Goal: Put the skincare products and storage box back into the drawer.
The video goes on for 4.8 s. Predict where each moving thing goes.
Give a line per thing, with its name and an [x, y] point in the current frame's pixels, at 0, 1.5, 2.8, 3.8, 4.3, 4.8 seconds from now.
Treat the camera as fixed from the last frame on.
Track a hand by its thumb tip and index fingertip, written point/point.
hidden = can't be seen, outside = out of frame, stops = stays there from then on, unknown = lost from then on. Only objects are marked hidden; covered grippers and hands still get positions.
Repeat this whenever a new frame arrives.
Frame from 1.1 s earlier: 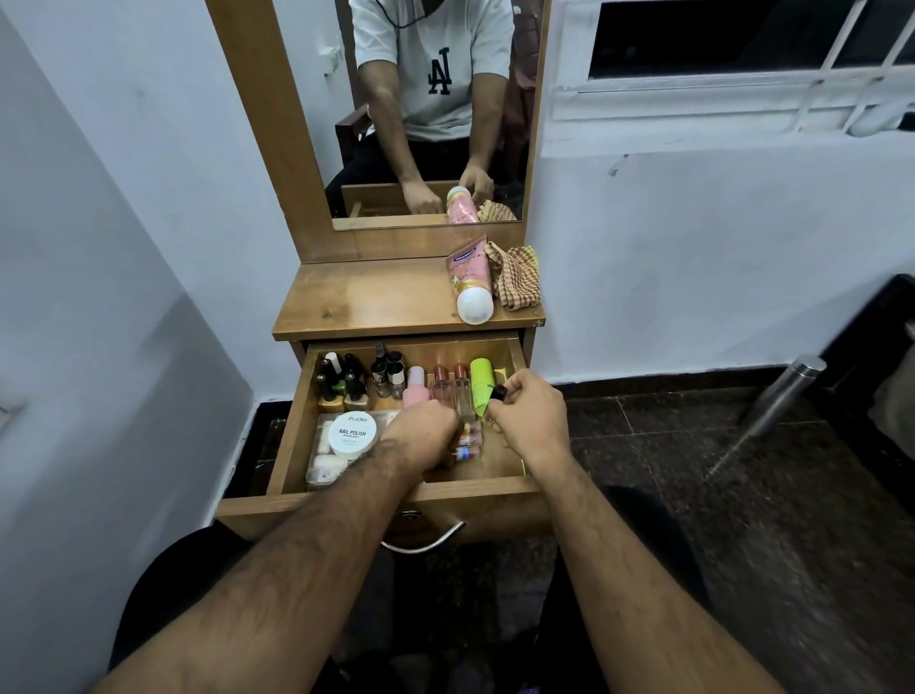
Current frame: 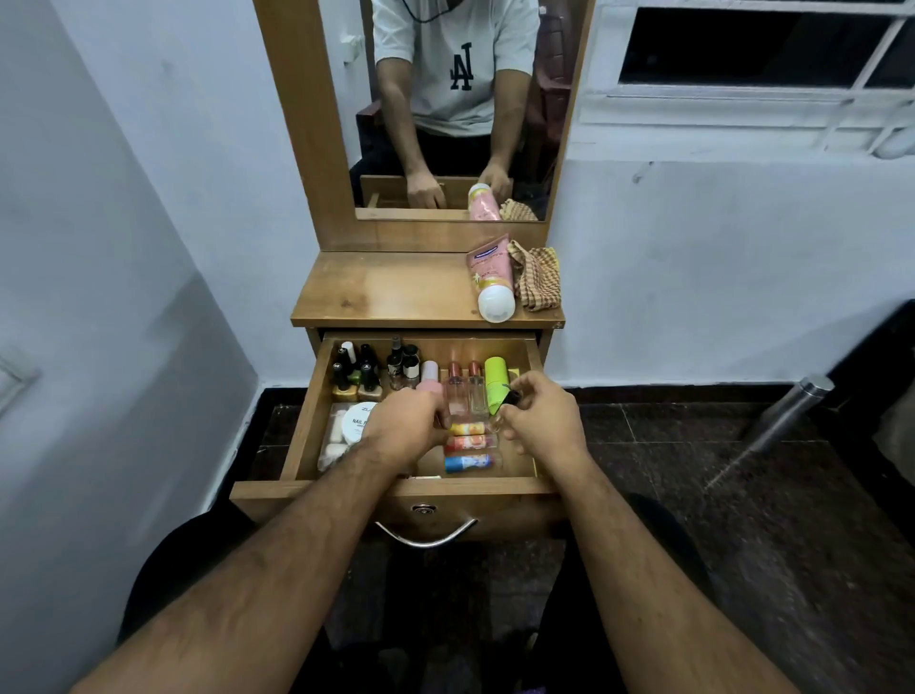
small black-capped bottle: [506, 406] [469, 464] stops
pink Vaseline tube: [492, 278] [492, 278] [492, 278] [487, 261] [444, 325] [443, 434]
left hand: [449, 440]/[445, 426] [452, 439]/[421, 422] [446, 425]/[436, 430] [467, 274]/[475, 274] [388, 295]/[381, 296] [390, 435]/[386, 430]
right hand: [505, 407]/[511, 384] [486, 449]/[484, 435] [490, 417]/[494, 419] [484, 275]/[501, 284] [486, 356]/[486, 340] [491, 443]/[481, 423]

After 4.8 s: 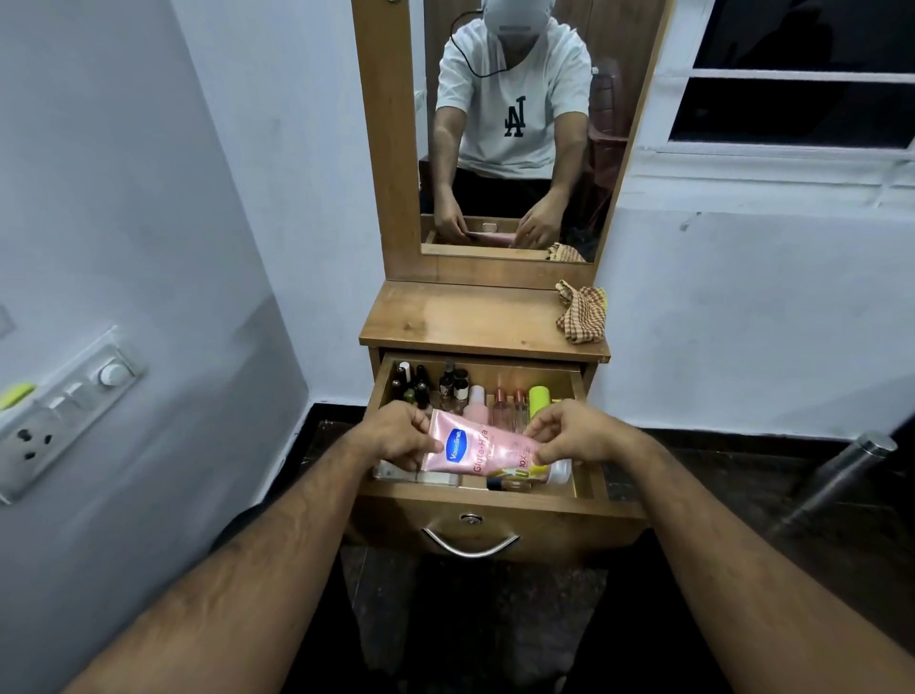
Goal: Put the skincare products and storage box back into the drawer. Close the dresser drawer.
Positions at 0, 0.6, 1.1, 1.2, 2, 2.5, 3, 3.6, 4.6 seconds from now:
pink Vaseline tube: [492, 451] [492, 477] [499, 479] [499, 478] [505, 481] [503, 504] stops
wooden drawer with metal handle: [476, 458] [476, 458] [476, 458] [476, 458] [476, 458] [476, 458] [476, 461] [477, 433] [479, 382]
left hand: [441, 449]/[437, 444] [438, 480]/[435, 478] [446, 482]/[444, 482] [446, 483]/[445, 482] [450, 472]/[446, 469] [460, 443]/[449, 428] [438, 502]/[404, 449] [440, 504]/[407, 433] [426, 333]/[409, 358]
right hand: [535, 464]/[526, 445] [535, 490]/[523, 469] [544, 483]/[528, 473] [539, 482]/[529, 474] [530, 462]/[526, 458] [529, 451]/[532, 444] [539, 514]/[555, 475] [529, 503]/[561, 443] [593, 355]/[587, 371]

